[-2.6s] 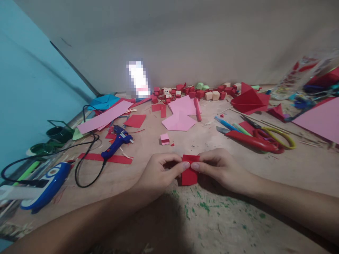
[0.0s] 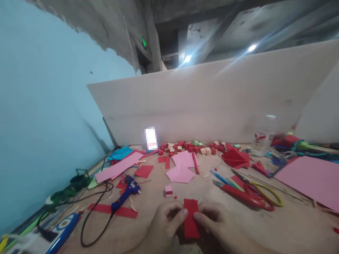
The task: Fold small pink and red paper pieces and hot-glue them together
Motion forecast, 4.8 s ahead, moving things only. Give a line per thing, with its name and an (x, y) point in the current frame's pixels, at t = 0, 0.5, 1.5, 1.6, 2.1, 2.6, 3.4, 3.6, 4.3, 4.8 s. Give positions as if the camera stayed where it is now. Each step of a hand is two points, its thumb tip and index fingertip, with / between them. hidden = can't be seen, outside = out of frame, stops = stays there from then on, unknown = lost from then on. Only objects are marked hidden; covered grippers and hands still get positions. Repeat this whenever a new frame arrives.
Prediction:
small folded red paper square: (191, 218) (186, 218) (187, 209) (185, 207) (180, 212) (184, 213) (183, 217) stops
left hand: (192, 208)/(188, 220) (191, 215)/(185, 222) (184, 206)/(181, 203) (182, 204)/(177, 200) (180, 209)/(173, 192) (187, 231)/(186, 223) (176, 224)/(181, 224) (175, 225)/(181, 224) (177, 222)/(181, 225) (178, 224)/(183, 224)
right hand: (192, 213)/(196, 225) (185, 221)/(183, 223) (190, 206)/(188, 207) (192, 201)/(190, 198) (193, 227)/(188, 230) (195, 223)/(190, 222) (196, 241)/(187, 224) (195, 239)/(185, 224) (194, 241)/(185, 225) (196, 239)/(186, 226)

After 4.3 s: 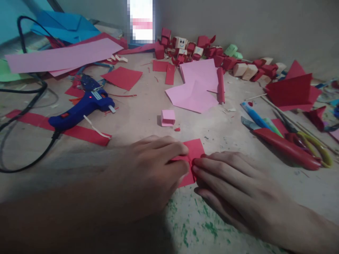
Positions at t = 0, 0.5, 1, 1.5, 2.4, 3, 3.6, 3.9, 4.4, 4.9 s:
small folded red paper square: (190, 162) (191, 162) (191, 161) (193, 159) (193, 154) stops
left hand: (180, 169)/(185, 171) (182, 172)/(189, 169) (182, 174)/(191, 170) (194, 185)/(193, 171) (189, 178)/(192, 173) (190, 179)/(191, 172) (191, 180)/(192, 174) (190, 181)/(201, 166) (187, 180)/(196, 169) (191, 181)/(201, 167)
right hand: (202, 192)/(192, 174) (205, 190)/(194, 176) (211, 179)/(200, 176) (219, 153)/(209, 150) (221, 175)/(209, 166) (205, 178)/(194, 158) (217, 175)/(204, 169) (213, 177)/(204, 174) (215, 178)/(204, 177) (217, 169)/(200, 164)

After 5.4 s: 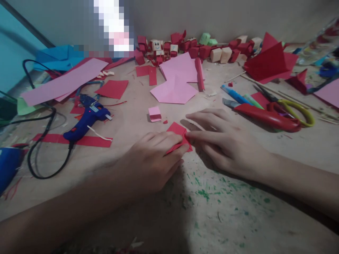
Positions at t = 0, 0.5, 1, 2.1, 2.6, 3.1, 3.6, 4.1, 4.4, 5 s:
left hand: (183, 160)/(188, 148) (178, 158)/(188, 148) (173, 154)/(182, 153) unknown
right hand: (200, 141)/(187, 136) (206, 152)/(193, 159) (201, 156)/(189, 154) (192, 167)/(185, 161) (194, 169)/(183, 161) (193, 166)/(192, 160) (193, 168)/(187, 162) stops

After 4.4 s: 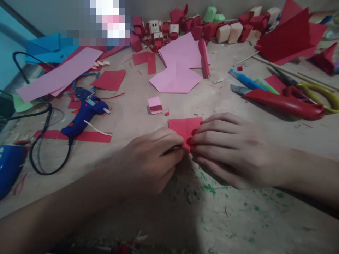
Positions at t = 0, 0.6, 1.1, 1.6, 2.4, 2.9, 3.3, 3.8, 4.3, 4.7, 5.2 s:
small folded red paper square: (185, 133) (185, 133) (185, 132) (186, 133) (184, 133) (184, 135) (186, 139) stops
left hand: (177, 157)/(181, 159) (179, 158)/(179, 162) (179, 160)/(183, 159) (185, 175)/(187, 163) (174, 158)/(175, 156) (174, 158)/(179, 150) (176, 164)/(182, 153) (177, 164)/(183, 154) (178, 164)/(181, 155) (178, 167)/(182, 158) (178, 169)/(190, 156)
right hand: (200, 161)/(193, 157) (199, 162)/(194, 156) (199, 160)/(193, 156) (204, 153)/(194, 150) (212, 139)/(194, 141) (211, 140)/(192, 144) (203, 142)/(190, 140) (204, 148)/(194, 147) (200, 153)/(189, 146) stops

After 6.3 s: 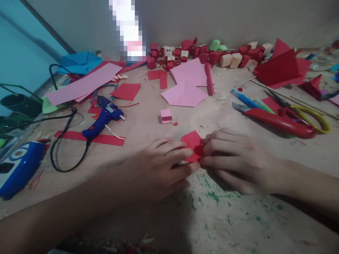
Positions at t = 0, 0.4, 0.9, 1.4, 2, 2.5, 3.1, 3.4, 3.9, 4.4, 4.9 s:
left hand: (188, 183)/(196, 168) (189, 184)/(196, 169) (186, 178)/(194, 166) (186, 177)/(191, 166) (186, 176)/(192, 164) (187, 176)/(194, 163) (187, 177)/(191, 164) (187, 175)/(191, 165) (189, 175)/(196, 162) (190, 175)/(197, 159) (190, 177)/(197, 157)
right hand: (212, 167)/(203, 169) (211, 148)/(202, 150) (212, 139)/(203, 138) (210, 145)/(200, 143) (206, 161)/(194, 154) (205, 162)/(194, 154) (207, 153)/(191, 144) (210, 153)/(192, 145) (210, 151)/(194, 150) (213, 149)/(197, 150) (206, 147)/(190, 137)

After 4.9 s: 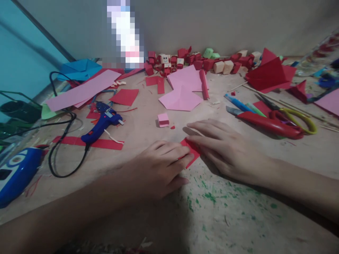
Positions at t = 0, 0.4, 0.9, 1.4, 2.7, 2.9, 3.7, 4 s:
small folded red paper square: (190, 152) (190, 152) (188, 152) (192, 163) (195, 148) (195, 149) (195, 154) (195, 150)
left hand: (187, 179)/(194, 159) (187, 178)/(194, 159) (178, 160)/(182, 152) (189, 164)/(193, 153) (196, 143)/(194, 142) (193, 143)/(192, 142) (191, 153)/(190, 149) (203, 158)/(193, 144)
right hand: (202, 149)/(186, 140) (203, 149)/(188, 143) (204, 149)/(190, 145) (205, 158)/(199, 156) (199, 149)/(197, 149) (199, 150)/(194, 147) (205, 141)/(199, 154) (203, 146)/(196, 143)

